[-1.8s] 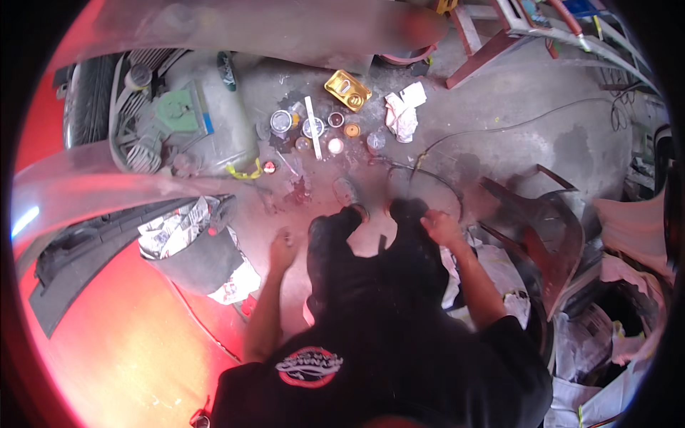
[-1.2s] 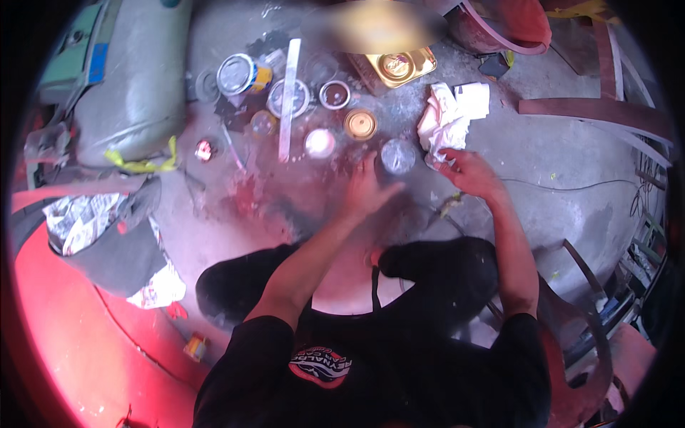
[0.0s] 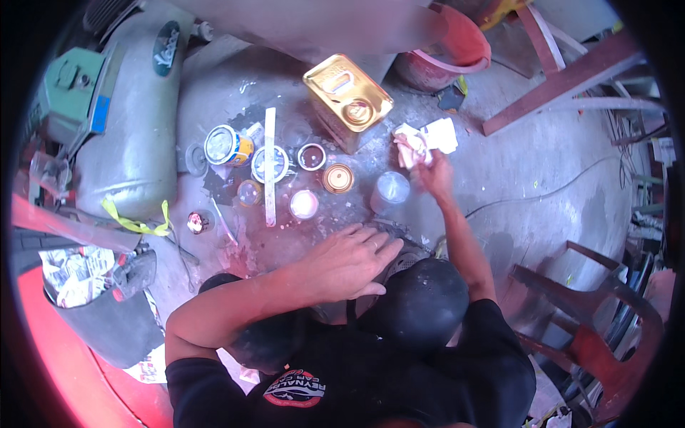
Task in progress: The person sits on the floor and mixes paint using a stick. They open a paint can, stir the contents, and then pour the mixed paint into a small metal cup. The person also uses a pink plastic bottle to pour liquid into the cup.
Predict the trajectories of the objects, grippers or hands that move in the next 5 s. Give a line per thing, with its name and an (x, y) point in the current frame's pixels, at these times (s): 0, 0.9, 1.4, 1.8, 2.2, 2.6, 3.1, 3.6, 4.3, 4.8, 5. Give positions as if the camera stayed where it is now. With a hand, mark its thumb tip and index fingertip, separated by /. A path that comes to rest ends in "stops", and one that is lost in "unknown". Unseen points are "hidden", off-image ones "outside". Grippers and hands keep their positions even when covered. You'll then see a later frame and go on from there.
left hand: (374, 290)/(392, 240) (345, 268)/(358, 217) (360, 266)/(369, 220) (354, 263)/(362, 222) (361, 265)/(369, 222) (362, 271)/(370, 227) (361, 280)/(377, 231) (362, 302)/(387, 254) (360, 296)/(386, 246) stops
right hand: (420, 163)/(427, 151) (368, 96)/(398, 74) (350, 92)/(365, 65) (341, 74)/(369, 56) (339, 75)/(363, 52) stops

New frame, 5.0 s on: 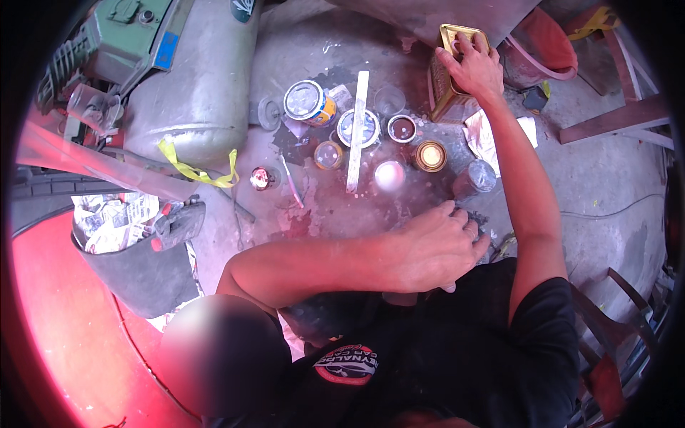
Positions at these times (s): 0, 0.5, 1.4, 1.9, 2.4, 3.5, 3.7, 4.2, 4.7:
folded pale pink paper sheet: (527, 132) (527, 132) (527, 132) (527, 132) (527, 132) (527, 132) (523, 136) (546, 130) (522, 138)
left hand: (444, 280)/(479, 234) (442, 299)/(478, 257) (441, 291)/(478, 245) (442, 291)/(477, 247) (440, 289)/(477, 245) (430, 255)/(451, 207) (414, 241)/(432, 196) (417, 238)/(432, 193) (425, 240)/(440, 194)
right hand: (439, 53)/(459, 35) (439, 52)/(459, 35) (438, 52)/(458, 36) (438, 52)/(458, 39) (437, 52)/(456, 39) (539, 142)/(542, 144) (525, 136)/(535, 138) (543, 133)/(541, 138) (539, 147)/(536, 149)

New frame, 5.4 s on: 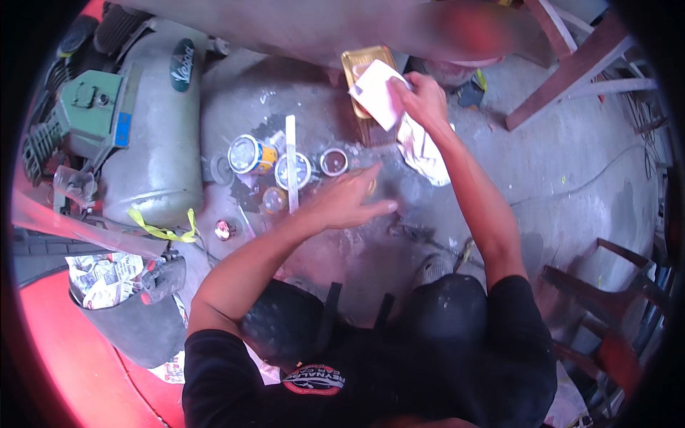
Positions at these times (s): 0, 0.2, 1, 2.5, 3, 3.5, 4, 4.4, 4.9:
long flat mixing stick: (291, 164) (291, 164) (291, 164) (291, 164) (291, 164) (291, 164) (291, 164) (291, 164) (261, 144)
folded pale pink paper sheet: (380, 93) (378, 97) (378, 97) (378, 97) (378, 105) (445, 152) (438, 147) stops
grey metal spray gun cup: (410, 196) (410, 196) (405, 208) (383, 214) (385, 214) (385, 207) (399, 207) stops
round grey cup lid: (414, 189) (414, 189) (408, 201) hidden hidden hidden hidden (445, 173) (445, 173)
left hand: (389, 208)/(369, 159) (375, 244)/(368, 205) (420, 216)/(398, 189) (403, 223)/(370, 201) (404, 226)/(373, 198) (407, 218)/(375, 194) (408, 214)/(382, 195) (349, 181)/(318, 159) (278, 207)/(276, 202)
right hand: (397, 78)/(406, 81) (413, 103)/(426, 94) (401, 203)/(401, 186) (424, 139)/(429, 130) (393, 96)/(408, 96) (460, 143)/(462, 144) (440, 159)/(446, 154) (419, 159)/(419, 153) (421, 173)/(422, 165)

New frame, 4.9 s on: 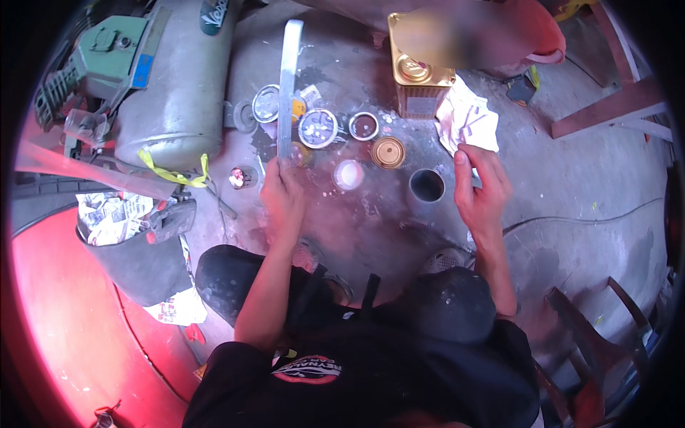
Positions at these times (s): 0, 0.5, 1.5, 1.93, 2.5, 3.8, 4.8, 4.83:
long flat mixing stick: (287, 94) (493, 195) (498, 182) (493, 173) (493, 181) (541, 172) (478, 158) (473, 158)
small round gold can: (387, 154) (392, 152) (401, 148) (400, 149) (405, 148) (397, 144) (321, 167) (321, 167)
small round gold can lid: (387, 152) (387, 152) (387, 152) (387, 152) (403, 143) (316, 128) stops
left hand: (295, 163)/(295, 158) (417, 176)/(409, 139) (414, 156)/(390, 128) (413, 158)/(392, 129) (417, 161)/(399, 128) (399, 165)/(387, 126) (318, 190)/(318, 144) (318, 191)/(318, 145)
right hand: (456, 158)/(459, 149) (429, 182)/(425, 161) (428, 144)/(426, 135) (424, 145)/(429, 146) (427, 144)/(432, 147) (586, 192)/(578, 183) (532, 165)/(523, 142) (524, 164)/(515, 140)

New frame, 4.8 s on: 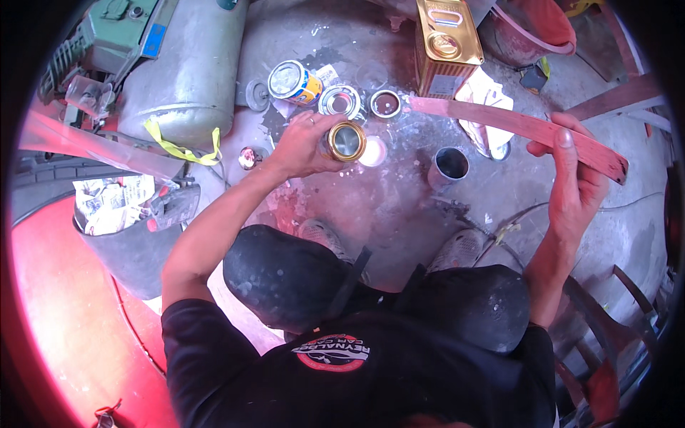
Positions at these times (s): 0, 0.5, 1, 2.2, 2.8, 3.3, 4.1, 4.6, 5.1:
long flat mixing stick: (521, 124) (477, 138) (476, 142) (479, 141) (477, 142) (450, 136) (387, 141) (385, 147) (382, 143)
small round gold can: (346, 141) (344, 148) (347, 147) (356, 146) (355, 146) (336, 135) (330, 161) stops
left hand: (343, 165)/(345, 118) (343, 169)/(348, 128) (345, 167)/(352, 129) (349, 166)/(361, 128) (348, 165)/(360, 126) (338, 158)/(330, 117) (339, 178)/(324, 145) stops
right hand: (562, 134)/(552, 114) (506, 139)/(497, 125) (499, 142)/(491, 128) (492, 139)/(483, 127) (491, 139)/(483, 128) (460, 131)/(453, 125) (377, 147)/(377, 139) (375, 153)/(374, 146) (373, 149)/(374, 145)

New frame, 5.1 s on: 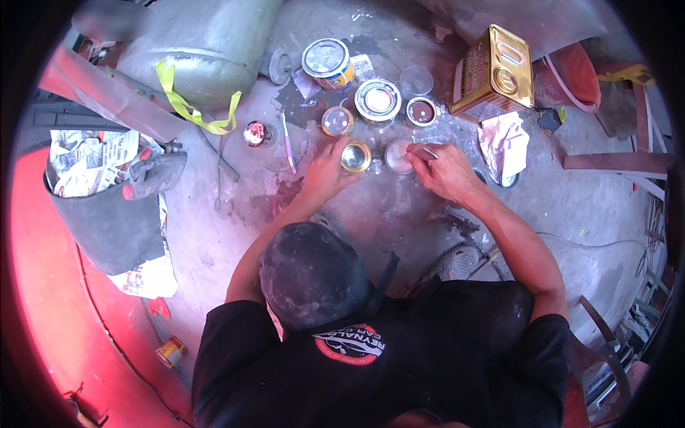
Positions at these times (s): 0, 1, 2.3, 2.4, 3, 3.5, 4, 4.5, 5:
long flat mixing stick: (420, 153) (422, 151) (428, 149) (429, 150) (433, 147) (423, 151) (424, 150) (424, 150) (423, 142)
small round gold can: (354, 157) (354, 157) (354, 158) (357, 158) (351, 162) (299, 113) (320, 148) (367, 134) (366, 135)
small round gold can lid: (378, 100) (382, 102) (354, 156) (357, 156) (350, 160) (292, 110) (308, 141) (366, 132) (363, 133)
left hand: (360, 175)/(347, 136) (381, 125)/(385, 83) (344, 178)/(349, 172) (348, 177)/(352, 170) (358, 176)/(347, 155) (308, 117)/(284, 111) (324, 153)/(303, 141) (370, 152)/(366, 128) (322, 233)/(321, 213)

